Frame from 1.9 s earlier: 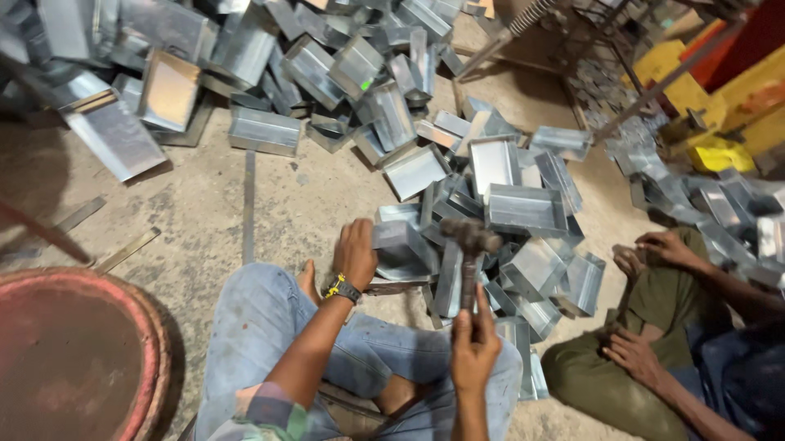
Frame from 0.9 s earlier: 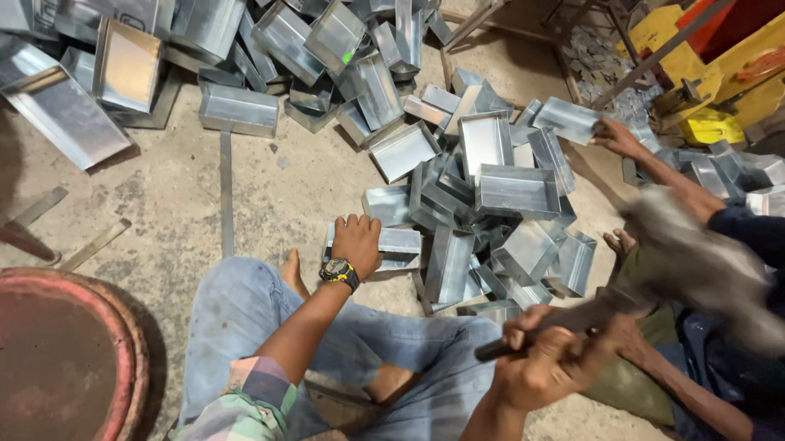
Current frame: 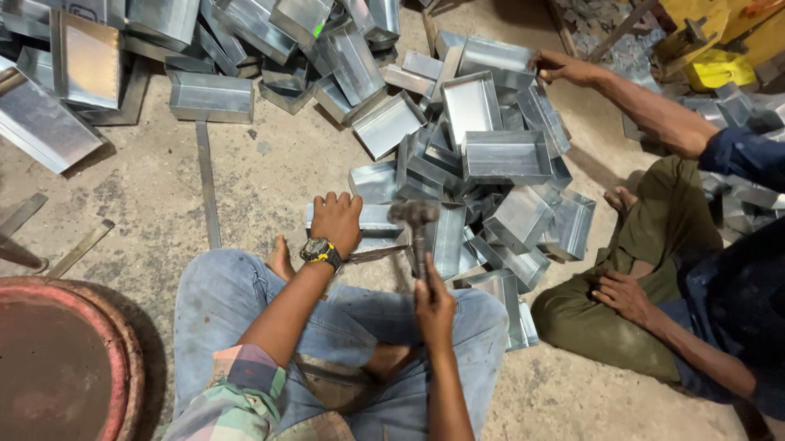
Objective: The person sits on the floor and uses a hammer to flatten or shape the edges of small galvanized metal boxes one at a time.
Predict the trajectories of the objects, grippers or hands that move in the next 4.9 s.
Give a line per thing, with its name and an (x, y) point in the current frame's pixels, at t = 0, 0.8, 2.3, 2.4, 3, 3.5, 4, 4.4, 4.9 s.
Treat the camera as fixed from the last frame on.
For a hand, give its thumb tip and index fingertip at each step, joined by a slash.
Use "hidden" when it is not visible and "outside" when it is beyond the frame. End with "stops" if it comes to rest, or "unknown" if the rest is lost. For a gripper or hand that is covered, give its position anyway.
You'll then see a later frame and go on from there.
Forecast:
ball-peen hammer: (418, 240) (429, 248) (427, 248) (438, 244) (507, 279) (468, 241) (451, 237) (433, 240) (449, 231)
galvanized metal box: (356, 223) (371, 220) hidden hidden hidden hidden hidden hidden hidden
galvanized metal box: (505, 157) (505, 157) (505, 157) (505, 157) (486, 182) (365, 210) (375, 200) (372, 210) (370, 232)
left hand: (352, 225)/(354, 212) (363, 243)/(352, 227) (336, 215)/(327, 212) (342, 216)/(322, 209) (460, 208)/(464, 199) (354, 245)/(351, 226) (390, 202)/(364, 172) (390, 208)/(365, 176) (376, 244)/(362, 197)
right hand: (419, 283)/(432, 254) (429, 283)/(442, 258) (426, 283)/(435, 262) (432, 282)/(443, 261) (476, 296)/(488, 290) (453, 277)/(466, 264) (441, 267)/(460, 248) (428, 279)/(441, 263) (439, 264)/(451, 243)

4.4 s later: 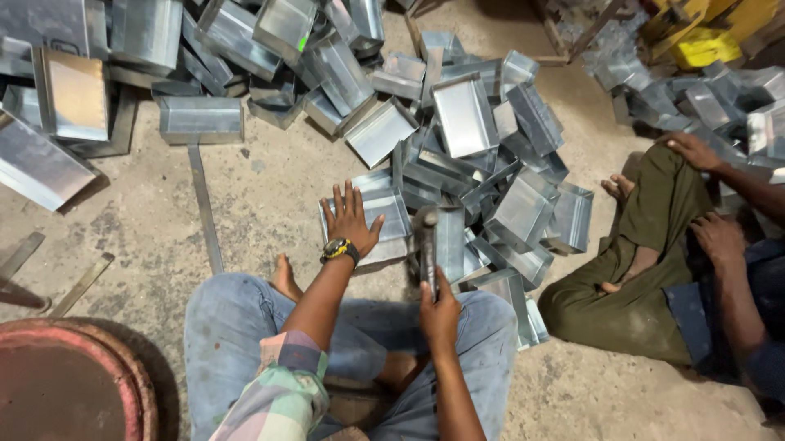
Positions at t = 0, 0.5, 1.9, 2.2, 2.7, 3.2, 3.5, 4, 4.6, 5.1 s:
ball-peen hammer: (428, 247) (443, 239) (453, 241) (410, 244) (466, 252) (428, 240) (463, 249) (495, 272) (421, 253) (395, 222)
galvanized metal box: (365, 220) (365, 243) (362, 236) (359, 249) (357, 245) (356, 238) (360, 237) (363, 242) (378, 240) (380, 234)
left hand: (383, 217)/(355, 187) (372, 255)/(354, 209) (370, 255)/(348, 209) (370, 267)/(349, 221) (356, 238)/(360, 227) (365, 247)/(360, 224) (365, 245)/(361, 223) (324, 255)/(302, 231) (337, 260)/(328, 242) (342, 257)/(333, 238)
right hand: (426, 287)/(438, 269) (435, 273)/(446, 250) (444, 293)/(459, 268) (415, 283)/(424, 259) (457, 297)/(471, 270) (432, 276)/(443, 248) (448, 290)/(461, 263) (467, 314)/(478, 283) (423, 291)/(433, 267) (405, 279)/(415, 244)

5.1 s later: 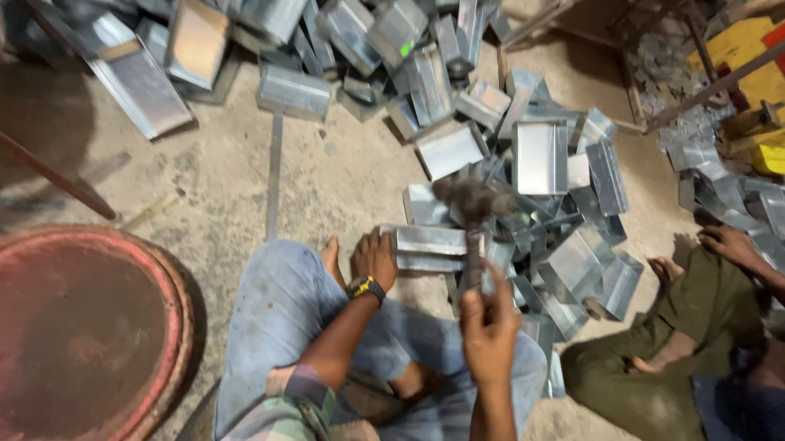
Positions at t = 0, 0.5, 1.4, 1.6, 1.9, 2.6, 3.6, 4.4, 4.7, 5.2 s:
ball-peen hammer: (473, 239) (443, 244) (467, 258) (542, 263) (486, 263) (669, 328) (589, 256) (518, 262) (479, 272) (487, 285)
galvanized metal box: (432, 246) (444, 248) (431, 240) (426, 241) (424, 239) (410, 242) (445, 243) (417, 248) (426, 237) (407, 279)
left hand: (390, 257)/(387, 238) (390, 251)/(391, 233) (389, 238)/(388, 219) (411, 226)/(413, 218) (405, 225)/(408, 213) (413, 248)/(415, 231) (411, 252)/(406, 229) (419, 244)/(422, 236) (428, 241)/(432, 231) (404, 263)/(386, 267)
right hand: (469, 294)/(486, 265) (459, 286)/(464, 255) (459, 312)/(478, 283) (518, 320)/(544, 293) (481, 309)/(495, 282) (573, 343)/(632, 351) (542, 328)/(578, 299) (495, 316)/(516, 294) (465, 320)/(482, 299) (478, 321)/(491, 303)

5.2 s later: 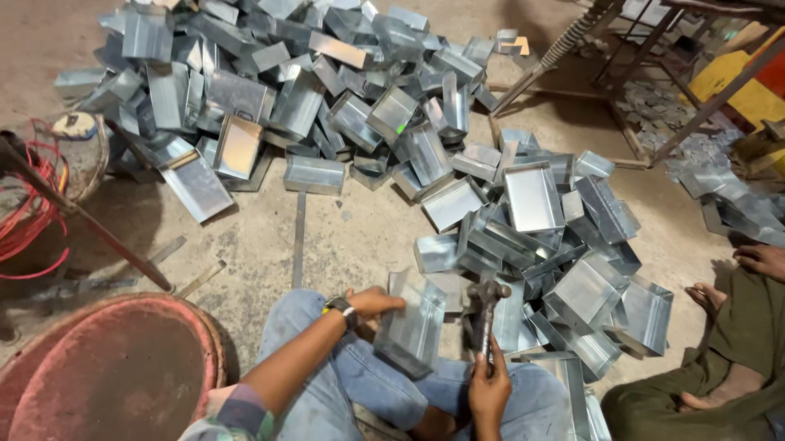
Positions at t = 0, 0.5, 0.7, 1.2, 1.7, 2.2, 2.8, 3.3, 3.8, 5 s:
ball-peen hammer: (486, 318) (501, 332) (490, 336) (479, 336) (493, 323) (510, 295) (499, 292) (496, 308) (499, 295) (487, 307)
galvanized metal box: (411, 322) (369, 113) hidden hidden hidden hidden hidden hidden hidden hidden
galvanized metal box: (505, 312) (505, 312) (505, 312) (503, 313) (413, 279) (428, 274) (419, 304) (426, 301) (419, 285) (416, 303)
left hand: (405, 305)/(391, 313) (391, 115)/(364, 98) (442, 251)/(440, 235) (487, 287)/(484, 285) (394, 306)/(396, 304) (434, 278)/(419, 247) (423, 319)/(416, 277) (411, 280)/(409, 265) (436, 290)/(417, 250) (413, 281)/(419, 273)
right hand: (481, 356)/(492, 336) (487, 361)/(499, 345) (480, 364)/(495, 349) (471, 369)/(484, 352) (482, 361)/(497, 342) (484, 339)/(505, 323) (479, 336)/(497, 319) (486, 351)/(501, 332) (481, 344)/(500, 323) (477, 355)/(491, 338)

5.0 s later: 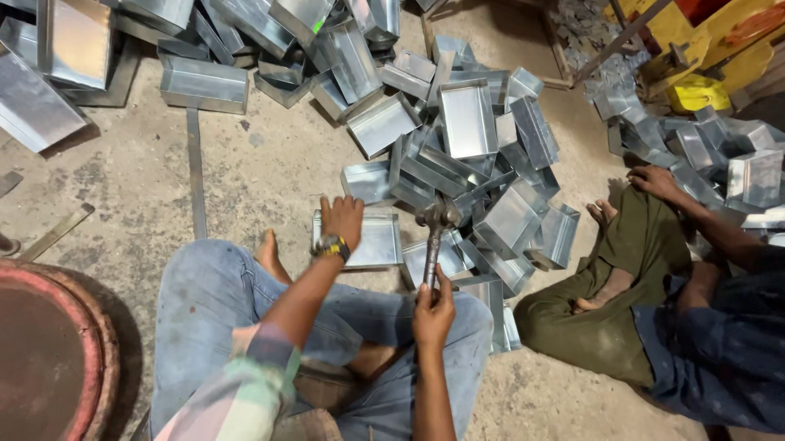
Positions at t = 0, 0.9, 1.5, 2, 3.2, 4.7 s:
ball-peen hammer: (434, 243) (439, 240) (440, 241) (418, 245) (425, 234) (483, 217)
galvanized metal box: (357, 239) (360, 226) (358, 223) (356, 230) (387, 227) (388, 227)
left hand: (354, 218)/(360, 208) (358, 225)/(365, 210) (360, 227)/(366, 213) (359, 228)/(366, 212) (343, 241)/(334, 222) (340, 236)/(337, 214)
right hand: (426, 291)/(438, 272) (433, 285)/(445, 262) (431, 294)/(446, 268) (418, 290)/(430, 266) (417, 292)/(435, 261) (457, 293)/(489, 255)

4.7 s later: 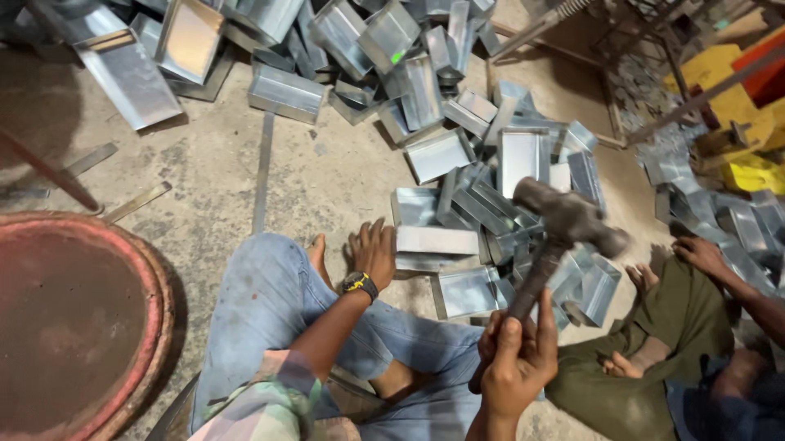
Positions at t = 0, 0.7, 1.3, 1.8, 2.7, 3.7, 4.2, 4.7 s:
ball-peen hammer: (548, 255) (441, 261) (537, 280) (644, 307) (572, 231) (473, 268) (480, 284) (488, 293)
galvanized metal box: (435, 246) (435, 247) (407, 245) (406, 243) (446, 236) (405, 237) (402, 249) outside
left hand: (389, 246)/(390, 225) (388, 258)/(382, 233) (424, 244)/(428, 221) (418, 245)/(426, 232) (417, 249)/(412, 227) (422, 237)/(425, 230) (398, 262)/(400, 239) outside
right hand: (512, 322)/(548, 292) (432, 308)/(446, 281) (510, 328)/(535, 306) (576, 350)/(625, 336) (519, 297)/(563, 274) (461, 315)/(476, 294) (464, 319)/(481, 303) (465, 318)/(483, 307)

